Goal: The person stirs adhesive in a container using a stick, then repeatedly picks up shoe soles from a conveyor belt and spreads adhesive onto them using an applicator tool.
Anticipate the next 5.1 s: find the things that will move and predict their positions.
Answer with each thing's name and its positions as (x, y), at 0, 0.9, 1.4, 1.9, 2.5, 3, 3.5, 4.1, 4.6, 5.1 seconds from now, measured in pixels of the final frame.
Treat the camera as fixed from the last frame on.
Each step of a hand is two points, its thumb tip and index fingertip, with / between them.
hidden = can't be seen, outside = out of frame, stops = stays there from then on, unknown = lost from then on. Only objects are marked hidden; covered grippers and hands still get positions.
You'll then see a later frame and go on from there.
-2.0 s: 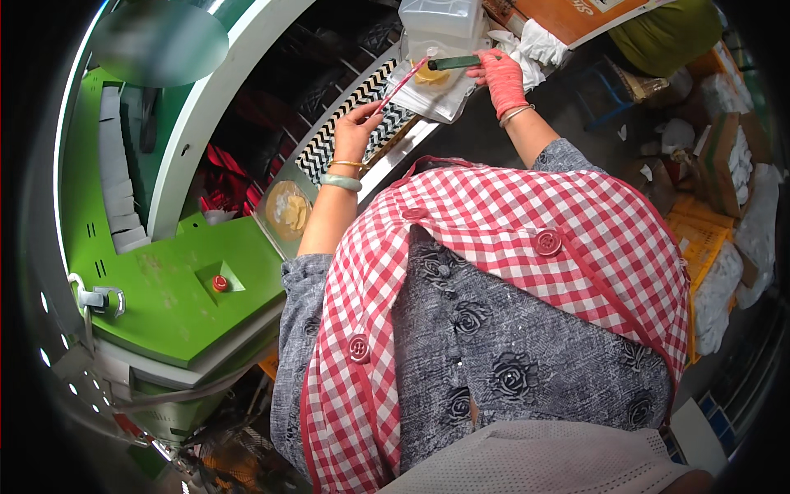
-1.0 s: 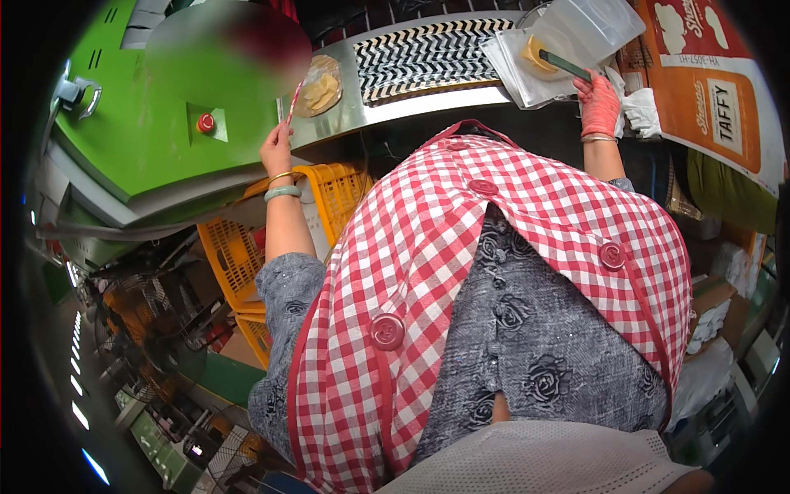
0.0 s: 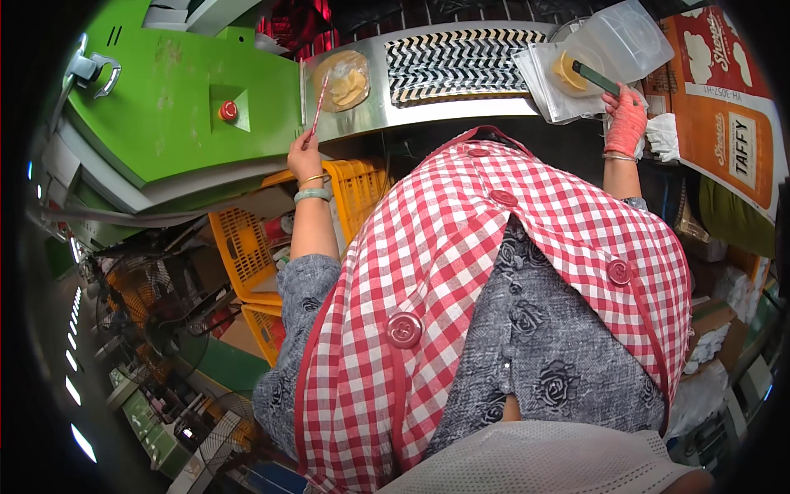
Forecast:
green applicator brush: (599, 79) (601, 80) (603, 85) (592, 87) (574, 82) (583, 84) (592, 71) (588, 72) (608, 33) (594, 33)
black shoe sole: outside outside outside outside hidden outside (463, 59) (459, 65) (507, 36) (516, 24)
left hand: (316, 138)/(311, 132) (313, 138)/(307, 132) (311, 135)/(306, 125) outside unknown
right hand: (625, 85)/(618, 84) (628, 88)/(619, 86) (631, 93)/(623, 91) (613, 93)/(607, 91) (592, 82)/(586, 82) (598, 88)/(595, 84) (613, 79)/(607, 73) (613, 79)/(604, 75) (654, 48)/(636, 35) (644, 42)/(622, 32)

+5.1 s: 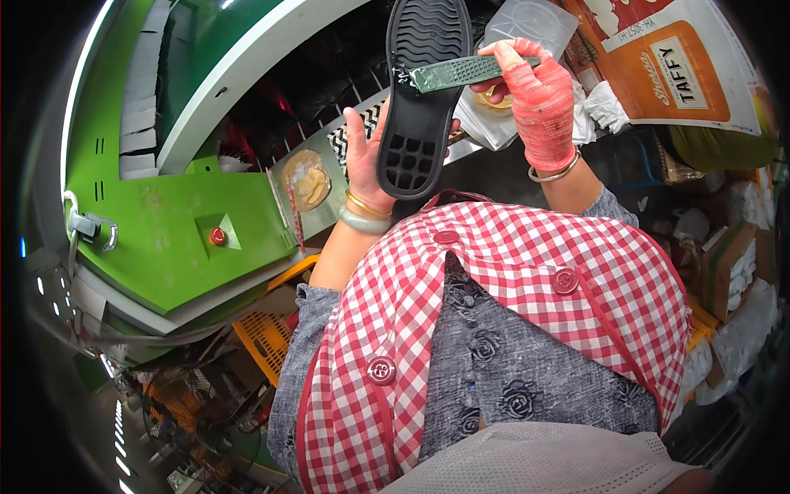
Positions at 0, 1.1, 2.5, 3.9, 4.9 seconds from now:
green applicator brush: (463, 72) (449, 124) (391, 158) (514, 90) (451, 92)
black shoe sole: (422, 91) (413, 82) (441, 159) (405, 151) (411, 96)
left hand: (345, 110)/(417, 88) (342, 97)/(406, 68) (379, 111)/(431, 134) (367, 175)/(404, 165) (373, 130)/(423, 100)
right hand: (504, 50)/(487, 54) (478, 94)/(465, 100) (371, 120)/(378, 133) (530, 81)/(526, 80) (491, 73)/(468, 75)

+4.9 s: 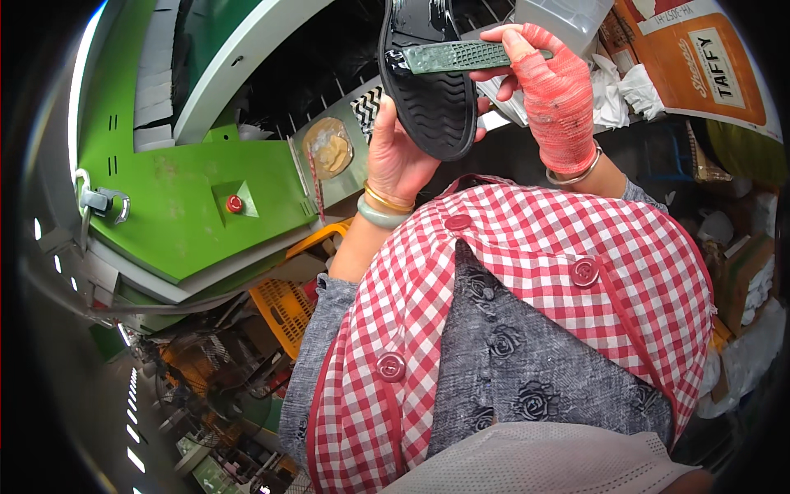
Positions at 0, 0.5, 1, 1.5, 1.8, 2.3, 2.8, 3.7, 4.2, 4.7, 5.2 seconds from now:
green applicator brush: (467, 56) (494, 5) outside (467, 62) (454, 96) (429, 114) (393, 119) (460, 100) (508, 66) (431, 94) outside
black shoe sole: (423, 59) (441, 43) (441, 53) (431, 47) (424, 48) (431, 85) (432, 122) (452, 119) (443, 106) (425, 61) (419, 58)
left hand: (380, 95)/(440, 65) (404, 113)/(450, 77) (406, 119)/(452, 88) (381, 88)/(448, 70) (363, 91)/(430, 71) (366, 95)/(427, 83) (376, 96)/(414, 96) (379, 86)/(422, 97) (364, 91)/(418, 100) (365, 78)/(412, 63) (354, 97)/(414, 71)
right hand: (512, 35)/(487, 37) outside outside (501, 37)/(484, 46) (486, 67)/(470, 78) (442, 78)/(436, 93) (387, 82)/(395, 97) (444, 68)/(453, 80) (500, 33)/(502, 39) (448, 103)/(437, 91) outside

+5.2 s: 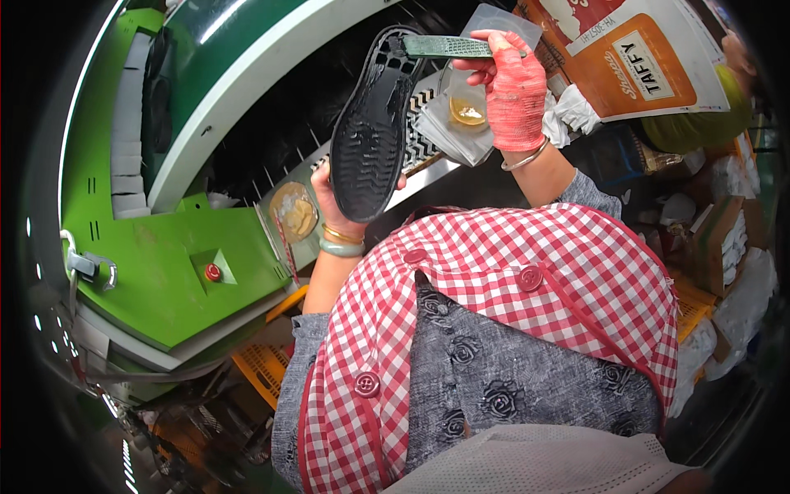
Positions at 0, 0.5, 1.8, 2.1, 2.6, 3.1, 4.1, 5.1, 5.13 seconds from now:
green applicator brush: (457, 47) (440, 60) (520, 50) (501, 70) (488, 102) (484, 88) (416, 76) (406, 120) (406, 121)
black shoe sole: (375, 121) (380, 115) outside outside hidden hidden hidden hidden hidden
black shoe sole: (160, 120) (160, 120) (160, 120) (163, 110) (281, 80) (366, 143) (376, 117) (368, 105) (367, 105)
left hand: (320, 163)/(370, 132) (326, 158)/(378, 128) (278, 1)/(269, 1) (179, 122)/(167, 139) (248, 118)/(278, 84) (337, 153)/(360, 132) (312, 138)/(371, 106) (311, 122)/(361, 86) (311, 121)/(362, 85)
right hand: (500, 37)/(475, 38) (482, 33)/(459, 42) (570, 58)/(553, 52) (543, 72)/(529, 65) (505, 93)/(502, 93) (499, 83)/(497, 81) (448, 53)/(437, 64) (425, 96)/(417, 104) (425, 97)/(416, 106)

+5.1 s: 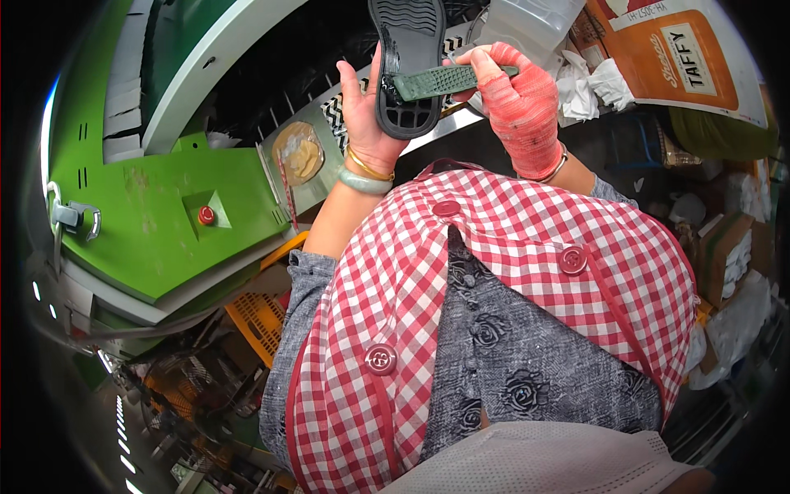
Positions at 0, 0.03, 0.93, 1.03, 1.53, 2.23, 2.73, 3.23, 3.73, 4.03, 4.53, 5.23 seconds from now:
green applicator brush: (447, 80) (446, 81) (449, 87) (447, 93) (436, 105) (408, 109) (464, 98) (525, 51) (521, 56) (504, 61) (459, 46) outside
black shoe sole: (410, 56) (409, 55) (411, 58) (410, 60) (419, 82) (434, 125) (424, 124) (385, 94) (405, 101) (401, 87) (418, 41) (447, 16)
left hand: (333, 71)/(394, 39) (334, 69)/(396, 38) (337, 68)/(401, 35) (337, 67)/(406, 34) (351, 65)/(429, 59) (376, 60)/(444, 77) (369, 63)/(442, 98) (330, 111)/(370, 96) (358, 121)/(400, 112) (357, 111)/(402, 98) (347, 82)/(419, 55) (375, 98)/(439, 69)
right hand: (474, 58)/(461, 65) (473, 59)/(460, 67) (480, 60)/(466, 68) (477, 66)/(462, 73) (459, 76)/(446, 78) (400, 56)/(401, 73) (473, 49)/(467, 58) (548, 36)/(539, 38) (542, 48)/(534, 50) (546, 50)/(530, 55) (515, 25)/(483, 28) outside

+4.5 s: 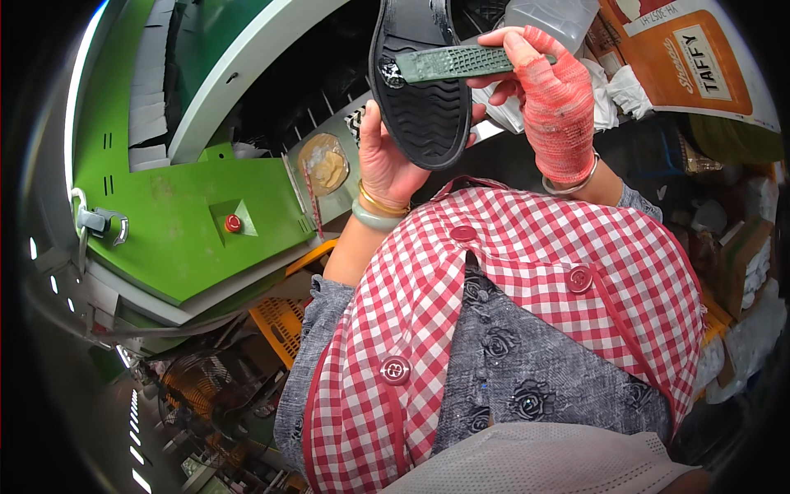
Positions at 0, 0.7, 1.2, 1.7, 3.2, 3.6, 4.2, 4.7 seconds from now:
green applicator brush: (464, 62) (497, 5) (505, 1) (466, 84) (433, 130) (470, 109) (437, 90) (479, 35)
black shoe sole: (417, 64) (432, 51) (440, 61) (431, 60) (441, 137) (442, 134) (432, 86) (429, 78)
left hand: (360, 100)/(430, 69) (385, 117)/(450, 82) (402, 133)/(456, 97) (374, 94)/(448, 82) (378, 101)/(423, 108) (367, 96)/(422, 109) (367, 87)/(422, 78) (374, 85)/(424, 74)
right hand: (518, 38)/(487, 42) outside outside (506, 53)/(485, 62) (429, 86)/(435, 99) (463, 74)/(468, 87) (463, 102)/(454, 90) (494, 29)/(490, 30)

